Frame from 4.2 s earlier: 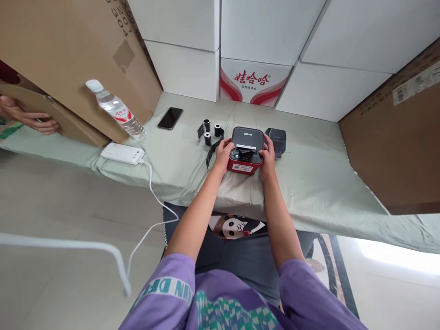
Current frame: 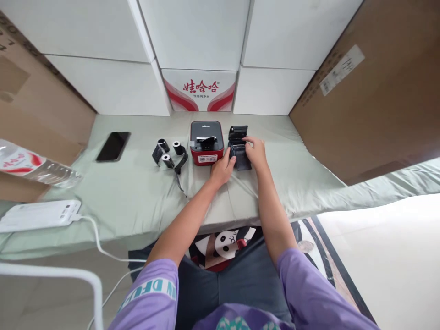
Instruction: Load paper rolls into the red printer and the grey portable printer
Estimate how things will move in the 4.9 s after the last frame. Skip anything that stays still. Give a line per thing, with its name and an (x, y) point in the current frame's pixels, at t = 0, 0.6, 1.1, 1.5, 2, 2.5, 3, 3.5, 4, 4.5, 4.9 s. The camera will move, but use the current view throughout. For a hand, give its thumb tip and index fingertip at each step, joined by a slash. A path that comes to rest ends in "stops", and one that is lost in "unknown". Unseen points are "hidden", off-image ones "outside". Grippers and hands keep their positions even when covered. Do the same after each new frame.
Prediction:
thin paper roll with black tail: hidden (245, 130) (136, 135) (136, 183) stops
black paper roll with white core: (168, 160) (168, 160) (168, 160) (168, 160) (164, 157) (234, 111) (253, 128) (259, 123) (256, 128) (276, 128) (243, 140)
right hand: (247, 144)/(240, 139) (252, 135)/(244, 129) (136, 140)/(129, 133) (130, 184)/(126, 176) (169, 159)/(164, 156) (230, 122)/(229, 119) (260, 122)/(255, 123) (254, 132)/(260, 117) (252, 131)/(257, 126) (286, 120)/(272, 125) (234, 140)/(243, 140)

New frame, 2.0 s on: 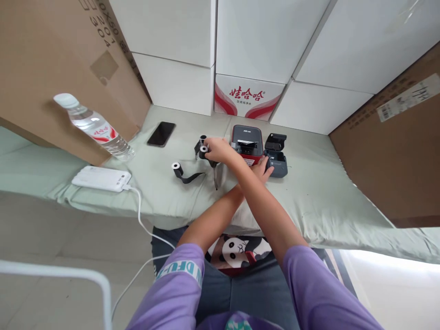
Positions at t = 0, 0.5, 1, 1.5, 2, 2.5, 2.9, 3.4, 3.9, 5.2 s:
black paper roll with white core: (204, 152) (289, 123) (295, 142) (303, 138) (300, 142) (324, 146) (281, 152) (275, 153) (273, 154) hidden
left hand: (272, 167)/(267, 157) (271, 168)/(267, 158) (271, 167)/(266, 162) (271, 167)/(267, 157) (270, 168)/(267, 157) (270, 168)/(266, 157) (270, 168)/(267, 156) (270, 168)/(268, 156) (270, 168)/(267, 157) (272, 172)/(277, 169)
right hand: (209, 155)/(205, 151) (284, 132)/(280, 129) (305, 137)/(297, 137) (296, 145)/(304, 132) (297, 144)/(300, 140) (340, 140)/(320, 142) (272, 150)/(280, 151) (267, 152)/(274, 151) (276, 152)/(280, 145) (287, 148)/(284, 144)

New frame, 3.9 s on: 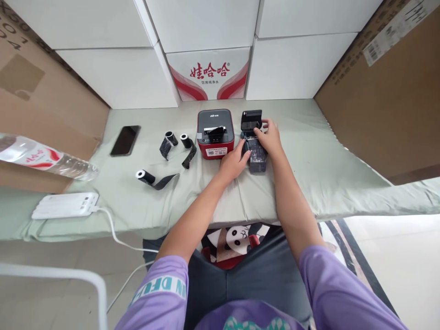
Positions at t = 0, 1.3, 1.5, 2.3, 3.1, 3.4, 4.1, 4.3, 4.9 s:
left hand: (248, 151)/(245, 139) (252, 156)/(257, 151) (250, 154)/(257, 147) (249, 156)/(242, 136) (250, 151)/(240, 135) (249, 151)/(240, 133) (248, 146)/(240, 136) (249, 146)/(246, 142) (254, 149)/(247, 151)
right hand: (254, 131)/(259, 122) (264, 125)/(261, 121) (260, 133)/(257, 124) (258, 136)/(257, 121) unknown

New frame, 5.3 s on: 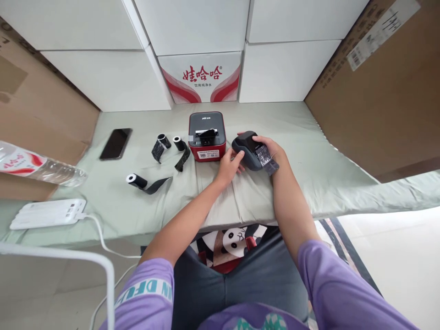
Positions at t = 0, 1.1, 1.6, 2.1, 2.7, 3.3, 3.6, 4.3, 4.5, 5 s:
left hand: (246, 150)/(240, 155) (243, 159)/(237, 144) (237, 154)/(242, 146) (187, 136)/(186, 136) (190, 136)/(188, 136) (190, 136)/(184, 135) (190, 138)/(186, 134) (198, 138)/(192, 143) (195, 134)/(191, 135) (198, 104)/(198, 105)
right hand: (252, 138)/(241, 136) (248, 128)/(248, 123) (255, 121)/(254, 125) (276, 119)/(269, 122) (281, 120)/(272, 122) stops

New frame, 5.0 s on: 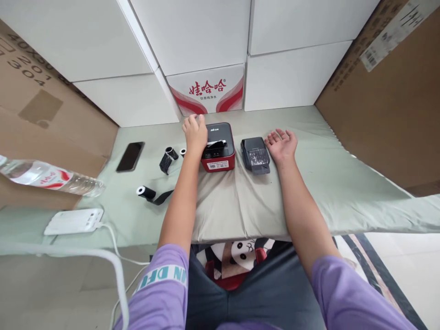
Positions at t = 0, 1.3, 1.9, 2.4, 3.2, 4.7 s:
thin white paper roll: hidden hidden hidden hidden (217, 144) (137, 143)
left hand: (203, 118)/(202, 118) (202, 113)/(209, 122) (207, 121)/(210, 125) (203, 149)/(201, 127) (204, 151)/(200, 129) (146, 147)/(140, 144)

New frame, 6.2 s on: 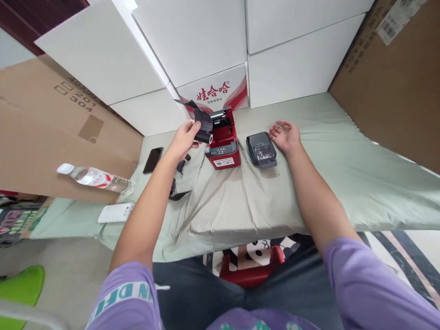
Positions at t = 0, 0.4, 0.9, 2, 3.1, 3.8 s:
black paper roll with white core: (203, 135) (214, 139) (223, 136) (221, 143) hidden hidden
left hand: (203, 118)/(202, 130) (224, 122)/(219, 133) (215, 143)/(221, 135) (212, 113)/(209, 105) (216, 135)/(217, 132) (227, 143)/(219, 138)

